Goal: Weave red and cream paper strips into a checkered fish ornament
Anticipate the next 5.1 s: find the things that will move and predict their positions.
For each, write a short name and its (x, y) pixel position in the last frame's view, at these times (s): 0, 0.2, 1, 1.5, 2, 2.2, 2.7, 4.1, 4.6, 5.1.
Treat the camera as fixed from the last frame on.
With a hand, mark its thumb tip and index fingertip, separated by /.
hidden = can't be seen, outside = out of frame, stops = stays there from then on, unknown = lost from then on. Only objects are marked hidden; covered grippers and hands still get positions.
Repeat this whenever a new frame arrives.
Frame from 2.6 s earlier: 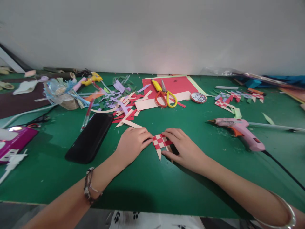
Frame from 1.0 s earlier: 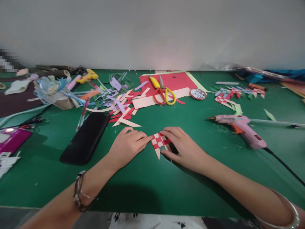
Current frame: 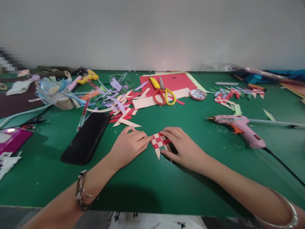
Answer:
red and cream woven paper fish: (160, 141) (160, 140) (159, 140) (160, 140) (159, 141) (159, 141) (160, 139) (177, 157) (172, 139) (166, 140)
left hand: (148, 139)/(151, 139) (148, 139)/(152, 139) (148, 139)/(152, 139) (147, 139)/(152, 140) (149, 140)/(152, 139) (150, 141)/(153, 139) (151, 141)/(151, 134) (169, 150)/(162, 166) (162, 131)/(155, 146) (160, 135)/(156, 148)
right hand: (162, 150)/(158, 136) (161, 150)/(158, 136) (161, 150)/(158, 137) (162, 150)/(158, 137) (162, 150)/(159, 137) (162, 150)/(159, 136) (162, 149)/(159, 130) (189, 145)/(190, 155) (173, 128)/(170, 132) (164, 129)/(163, 135)

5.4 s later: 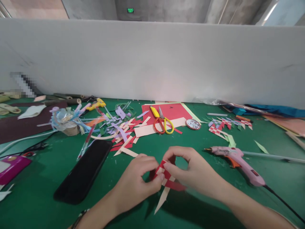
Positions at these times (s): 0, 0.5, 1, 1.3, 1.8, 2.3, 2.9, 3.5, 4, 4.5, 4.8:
red and cream woven paper fish: (166, 176) (166, 176) (170, 185) (169, 186) (159, 166) (163, 169) (165, 173) stops
short cream paper strip: (131, 152) (131, 152) (131, 152) (128, 151) (166, 134) (171, 163) (170, 166) (169, 167) (168, 169) (167, 171) (172, 171)
left hand: (161, 169)/(154, 183) (162, 171)/(155, 185) (161, 180)/(151, 193) (161, 181)/(147, 191) (157, 159)/(155, 171) (163, 164)/(163, 175) (165, 167)/(159, 182) stops
right hand: (165, 164)/(164, 171) (165, 166)/(166, 172) (159, 143)/(157, 147) (127, 156)/(129, 150) (164, 138)/(160, 144) (172, 163)/(179, 174) (172, 169)/(178, 178) (171, 170)/(176, 178) (169, 171)/(175, 180) (168, 172)/(174, 182) (173, 169)/(179, 179)

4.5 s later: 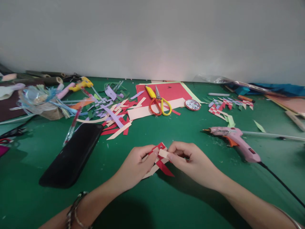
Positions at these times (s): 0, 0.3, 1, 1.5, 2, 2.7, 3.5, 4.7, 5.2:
red and cream woven paper fish: (160, 157) (160, 156) (157, 152) (156, 157) stops
short cream paper strip: (163, 154) (169, 154) (181, 137) (170, 142) (166, 147) (163, 150) (164, 148) (166, 152) (166, 151)
left hand: (161, 150)/(154, 164) (161, 150)/(155, 164) (158, 151)/(153, 157) (160, 157)/(157, 159) (162, 155)/(162, 163) (161, 155)/(156, 168) (160, 156)/(151, 166) (161, 154)/(157, 159) (161, 154)/(157, 160)
right hand: (165, 154)/(171, 164) (170, 152)/(176, 162) (182, 137)/(181, 144) (174, 141)/(175, 148) (170, 147)/(172, 155) (168, 150)/(170, 158) (168, 149)/(170, 156) (171, 152)/(175, 159) (170, 152)/(174, 159)

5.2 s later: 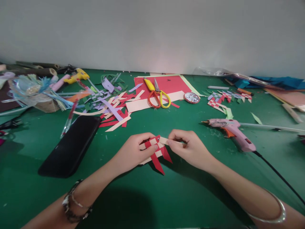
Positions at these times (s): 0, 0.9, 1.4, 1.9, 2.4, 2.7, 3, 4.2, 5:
red and cream woven paper fish: (155, 148) (155, 147) (155, 144) (155, 146) (157, 152) (157, 152) (156, 153) (159, 153) (159, 153)
short cream paper strip: (164, 141) (167, 139) (178, 126) (179, 121) (172, 129) (178, 120) (170, 131) (182, 123) (172, 139)
left hand: (159, 145)/(156, 150) (159, 142)/(155, 148) (157, 139)/(152, 147) (156, 140)/(152, 148) (160, 145)/(157, 154) (159, 147)/(156, 155) (161, 146)/(157, 155) (161, 145)/(157, 157) (158, 142)/(157, 151)
right hand: (169, 142)/(172, 149) (171, 139)/(176, 146) (181, 126)/(185, 136) (177, 124)/(176, 128) (171, 132)/(171, 137) (177, 124)/(177, 130) (165, 138)/(167, 137) (174, 125)/(169, 132) (162, 143)/(171, 150)

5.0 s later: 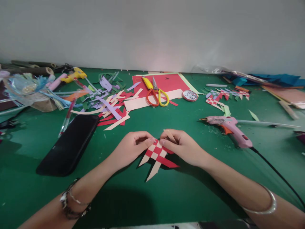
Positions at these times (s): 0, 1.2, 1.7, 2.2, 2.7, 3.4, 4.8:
left hand: (156, 139)/(155, 148) (154, 140)/(151, 149) (152, 142)/(151, 150) (151, 143)/(151, 148) (152, 141)/(156, 136) (158, 145)/(159, 142) (158, 142)/(157, 144)
right hand: (160, 141)/(169, 148) (159, 142)/(168, 148) (159, 144)/(168, 149) (160, 143)/(169, 148) (160, 140)/(168, 147) (158, 143)/(162, 149) (159, 141)/(162, 148)

